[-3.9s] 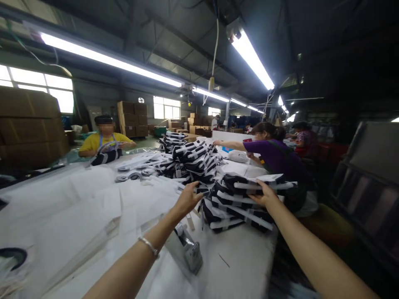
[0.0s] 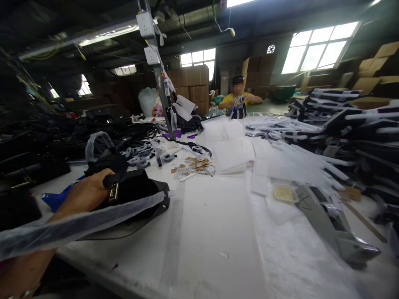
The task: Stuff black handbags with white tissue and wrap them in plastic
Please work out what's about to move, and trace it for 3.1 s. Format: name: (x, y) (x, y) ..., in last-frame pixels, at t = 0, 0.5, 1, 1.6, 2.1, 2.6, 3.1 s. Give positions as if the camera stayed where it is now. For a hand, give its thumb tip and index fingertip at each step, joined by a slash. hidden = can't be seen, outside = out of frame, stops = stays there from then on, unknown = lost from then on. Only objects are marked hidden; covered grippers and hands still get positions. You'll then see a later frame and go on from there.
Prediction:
black handbag with gold clasp: (128, 203) (207, 245) (214, 221) (206, 226) (206, 224) stops
left hand: (109, 183)/(114, 182) (203, 202)/(206, 195) (212, 204)/(214, 201) (202, 242)/(204, 225) (199, 244)/(201, 222) (189, 242)/(201, 223) (188, 235)/(205, 224)

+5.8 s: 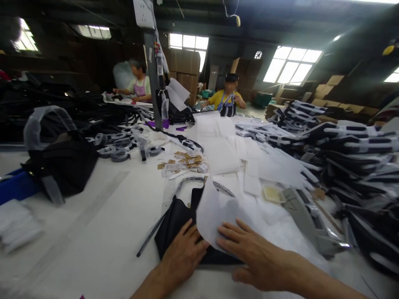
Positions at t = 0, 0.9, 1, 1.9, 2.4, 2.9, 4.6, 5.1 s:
white tissue sheet: (221, 216) (209, 219) (209, 219) (219, 225) (213, 226) (215, 225) (207, 221) (207, 221)
folded white foam strip: (252, 179) (252, 179) (252, 179) (252, 179) (252, 179) (252, 179) (250, 177) (258, 168)
left hand: (205, 249)/(217, 237) (201, 250)/(206, 249) (199, 251)/(204, 251) (197, 254)/(198, 255) (194, 250)/(199, 254) (204, 265)/(210, 241) unknown
right hand: (237, 270)/(217, 239) (216, 247)/(207, 250) (218, 247)/(207, 250) (213, 268)/(203, 239) (216, 270)/(202, 238) (212, 268)/(211, 246) (245, 174)/(248, 172) (255, 160)/(254, 162)

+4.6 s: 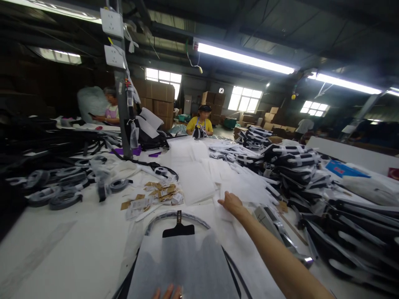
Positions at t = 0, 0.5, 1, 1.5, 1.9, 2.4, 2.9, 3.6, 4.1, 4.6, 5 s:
black handbag with gold clasp: (180, 272) (180, 272) (180, 272) (180, 272) (180, 272) (180, 291) (183, 296) outside outside outside outside
white tissue sheet: (181, 267) (181, 267) (181, 267) (181, 267) (181, 267) (181, 267) outside outside outside outside outside
folded white foam strip: (226, 203) (230, 194) (179, 297) (178, 293) (220, 213) (222, 210) stops
right hand: (220, 201)/(223, 199) (226, 186)/(226, 187) outside outside (208, 215)/(203, 209) (180, 239)/(188, 212) (181, 251)/(182, 256) (186, 242)/(189, 228) (183, 239)/(181, 231) outside outside

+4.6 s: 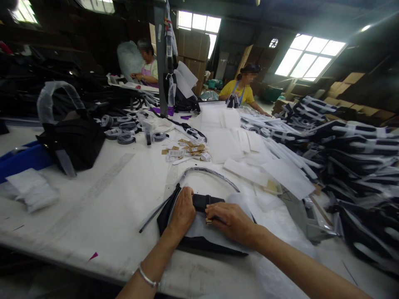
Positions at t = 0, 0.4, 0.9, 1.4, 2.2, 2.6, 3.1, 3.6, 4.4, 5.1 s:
white tissue sheet: (208, 225) (206, 228) (214, 220) stops
folded white foam strip: (246, 172) (246, 172) (246, 172) (246, 172) (246, 172) (243, 169) (232, 167) (217, 218) (220, 228) (221, 225)
left hand: (187, 200)/(195, 197) (184, 200)/(193, 194) (204, 251)/(212, 237) (202, 247)/(211, 235) (192, 228)/(193, 198) (205, 241)/(215, 224) (202, 238)/(222, 223) (200, 240)/(211, 234) (198, 237)/(214, 228) (194, 236)/(208, 229)
right hand: (211, 219)/(207, 220) (207, 229)/(202, 232) (206, 231)/(205, 228) (207, 222)/(206, 222) (212, 232)/(209, 218) (241, 172)/(240, 164) (237, 173)/(236, 173) (223, 228)/(214, 212) (220, 245)/(215, 225) (238, 249)/(232, 249)

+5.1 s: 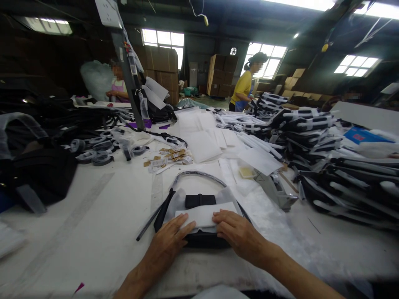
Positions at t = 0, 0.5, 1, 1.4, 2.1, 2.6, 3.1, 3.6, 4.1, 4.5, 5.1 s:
black handbag with gold clasp: (201, 218) (201, 218) (201, 218) (201, 218) (201, 218) (201, 218) (201, 218) (201, 218) (201, 218) (201, 218) (192, 217)
white tissue sheet: (201, 210) (201, 210) (201, 210) (201, 210) (201, 210) (201, 210) (201, 210) (201, 210) (201, 210) (201, 210) (190, 207)
folded white foam strip: (204, 216) (204, 218) (206, 224) (205, 221) (205, 221) (205, 221) (205, 221) (205, 221) (205, 221) (205, 221) (200, 205)
left hand: (182, 234)/(194, 223) (183, 236)/(190, 236) (181, 236)/(189, 232) (190, 237)/(202, 221) (193, 241)/(206, 226) (190, 240)/(206, 226) (191, 238)/(205, 224) (190, 239)/(206, 225) (192, 236)/(205, 223) (189, 232)/(202, 220) (182, 221)/(193, 206)
right hand: (220, 231)/(216, 233) (235, 233)/(228, 236) (204, 233)/(196, 217) (204, 230)/(198, 217) (209, 206)/(209, 175) (222, 192)/(216, 179) (238, 228)/(225, 211) (233, 234)/(229, 190) (209, 224)/(207, 201) (211, 228)/(203, 217) (247, 220)/(239, 205)

